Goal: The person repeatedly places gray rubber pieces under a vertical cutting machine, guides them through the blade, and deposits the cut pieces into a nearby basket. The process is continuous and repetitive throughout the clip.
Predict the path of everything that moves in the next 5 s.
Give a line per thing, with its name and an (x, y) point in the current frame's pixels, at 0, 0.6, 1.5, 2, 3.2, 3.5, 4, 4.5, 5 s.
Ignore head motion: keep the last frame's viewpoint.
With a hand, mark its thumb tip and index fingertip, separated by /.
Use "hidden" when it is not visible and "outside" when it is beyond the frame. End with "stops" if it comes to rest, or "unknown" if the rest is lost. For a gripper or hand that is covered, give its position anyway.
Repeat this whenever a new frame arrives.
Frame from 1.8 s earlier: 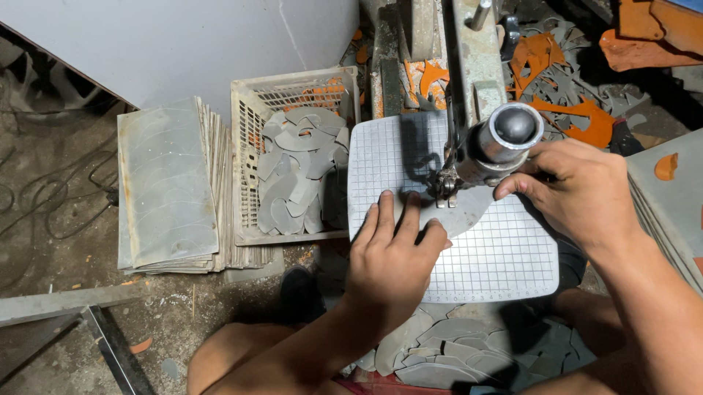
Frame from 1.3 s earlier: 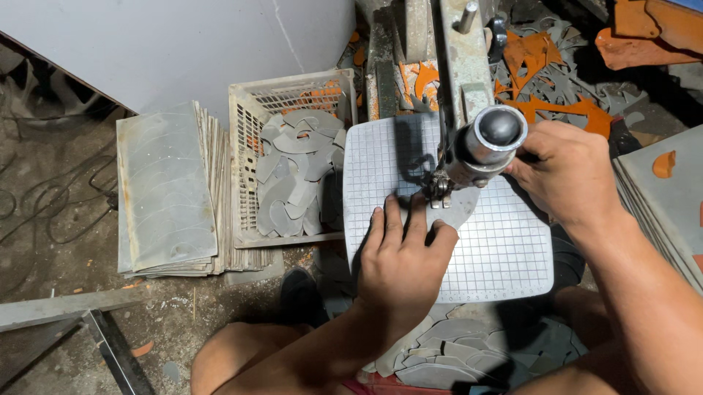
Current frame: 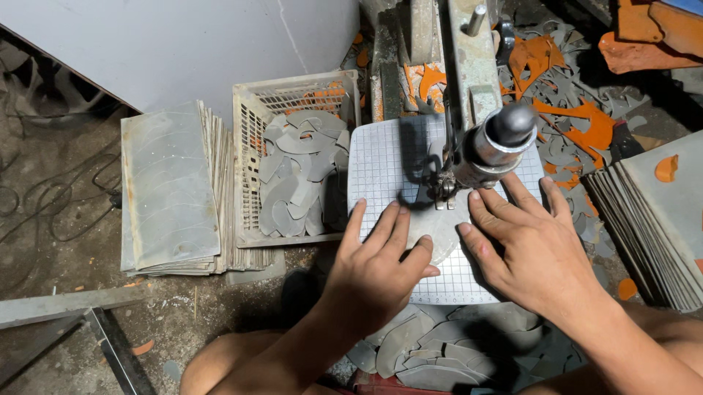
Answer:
gray curved rubber piece: (439, 219) (444, 220) (435, 207) (426, 191) (417, 181) (418, 177) (411, 171) (398, 136) hidden
left hand: (440, 273)/(423, 240) (471, 269)/(441, 242) (414, 226)/(404, 214) (427, 223)/(405, 208) (410, 202)/(410, 195) (403, 197)/(408, 186) (404, 192)/(404, 188) (397, 174)/(396, 143) (281, 159)/(254, 139)
right hand: (469, 234)/(473, 200) (473, 211)/(473, 195) (439, 256)/(462, 235) (456, 245)/(469, 222) (469, 214)/(481, 204) (472, 209)/(481, 197) (472, 197)/(481, 186) (480, 160)/(483, 147) (512, 247)/(525, 236)

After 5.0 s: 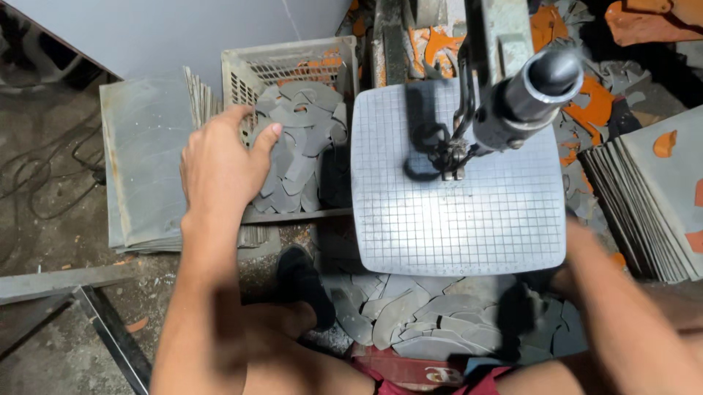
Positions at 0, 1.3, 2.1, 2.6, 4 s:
gray curved rubber piece: hidden (436, 217) (431, 202) (435, 201) (454, 197)
left hand: (278, 129)/(248, 108) (403, 240)/(405, 201) (378, 193)/(398, 171) (372, 185)/(396, 172) (420, 217)/(408, 189)
right hand: (509, 223)/(523, 212) (480, 257)/(489, 217) (469, 245)/(473, 219) (469, 249)/(471, 224) (506, 212)/(501, 192)

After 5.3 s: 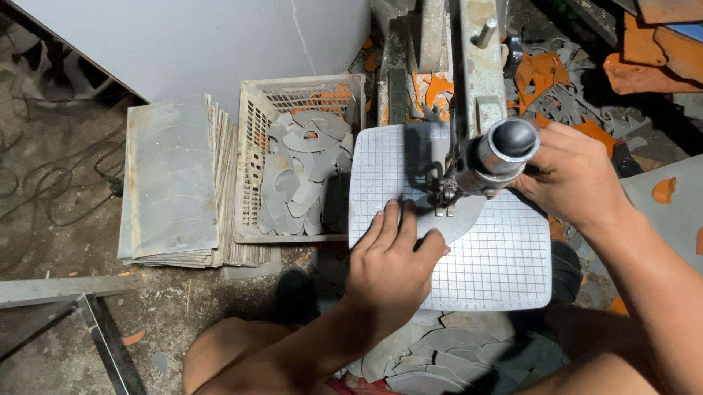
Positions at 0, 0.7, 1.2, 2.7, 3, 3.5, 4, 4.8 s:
gray curved rubber piece: (459, 215) (428, 231) (430, 233) (433, 219) (433, 215) (431, 208) (425, 193) (419, 183)
left hand: (444, 252)/(428, 241) (397, 278)/(407, 244) (422, 288)/(428, 249) (397, 192)/(405, 181) (399, 209)/(405, 195) (401, 204)/(412, 182) (399, 199)/(407, 176) (393, 191)/(401, 170)
right hand: (506, 176)/(508, 153) (471, 237)/(478, 208) (462, 229)/(467, 206) (423, 274)/(461, 255) (431, 271)/(454, 241) (447, 261)/(463, 237) (462, 251)/(478, 209) (467, 234)/(500, 224)

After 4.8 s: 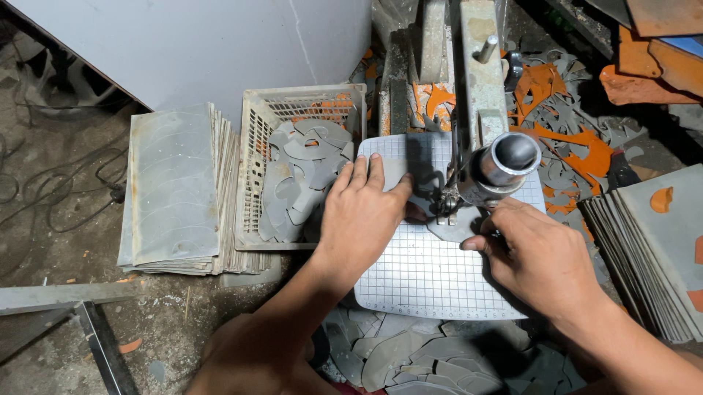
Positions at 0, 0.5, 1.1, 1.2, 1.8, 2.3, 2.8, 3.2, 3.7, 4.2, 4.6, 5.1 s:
gray curved rubber piece: (420, 192) (417, 185) (414, 177) (414, 176) (403, 155) (305, 167) (314, 165) stops
gray curved rubber piece: hidden hidden hidden hidden hidden hidden hidden hidden hidden (456, 279) (459, 263) (455, 245)
left hand: (394, 200)/(402, 179) (397, 200)/(401, 174) (404, 199)/(400, 176) (405, 199)/(400, 174) (406, 192)/(391, 161) (296, 198)/(256, 157) (294, 240)/(272, 215) (309, 241)/(289, 214) (325, 241)/(304, 218) (390, 287)/(388, 261) (418, 314)/(412, 281) (429, 286)/(420, 258)
right hand: (468, 243)/(501, 233) (468, 231)/(498, 225) (473, 219)/(487, 202) (472, 216)/(484, 199) (486, 180)/(491, 165) (532, 274)/(550, 272) (388, 285)/(394, 264) (431, 334)/(404, 316) (407, 334)/(407, 327) (524, 315)/(476, 266) (511, 293)/(493, 252) (501, 253)/(495, 218)

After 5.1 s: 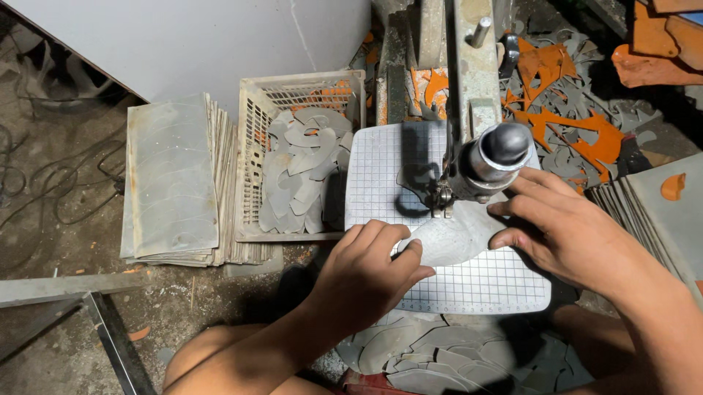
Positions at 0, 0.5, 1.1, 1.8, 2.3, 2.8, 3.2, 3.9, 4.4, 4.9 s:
gray curved rubber piece: (453, 237) (457, 234) (450, 233) (445, 226) (442, 223) (449, 226) (449, 228) (448, 230) (442, 230) (441, 229)
left hand: (426, 279)/(416, 251) (435, 279)/(420, 252) (420, 258)/(414, 234) (399, 228)/(394, 214) (394, 200)/(400, 182) (426, 260)/(410, 225) (448, 289)/(416, 228) (440, 247)/(413, 195) (423, 223)/(417, 190) (425, 228)/(414, 216)
right hand: (500, 245)/(495, 209) (500, 242)/(501, 209) (499, 247)/(501, 218) (475, 258)/(494, 234) (453, 254)/(483, 238) (491, 276)/(488, 234) (507, 278)/(497, 246) (467, 285)/(471, 256) (436, 274)/(451, 249) (441, 275)/(457, 240)

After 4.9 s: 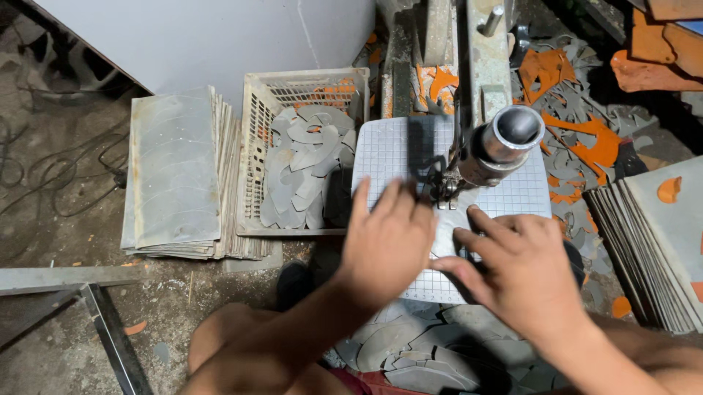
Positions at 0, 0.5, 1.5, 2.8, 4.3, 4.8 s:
gray curved rubber piece: (444, 223) (447, 217) (443, 191) (439, 164) (288, 170) (288, 170)
left hand: (429, 222)/(417, 210) (459, 255)/(429, 220) (433, 224)/(428, 191) (414, 195)/(438, 172) (268, 190)/(253, 192) (372, 246)/(370, 235)
right hand: (444, 267)/(460, 233) (478, 249)/(472, 210) (469, 233)/(471, 202) (468, 217)/(474, 198) (400, 313)/(394, 292) (532, 288)/(523, 254)

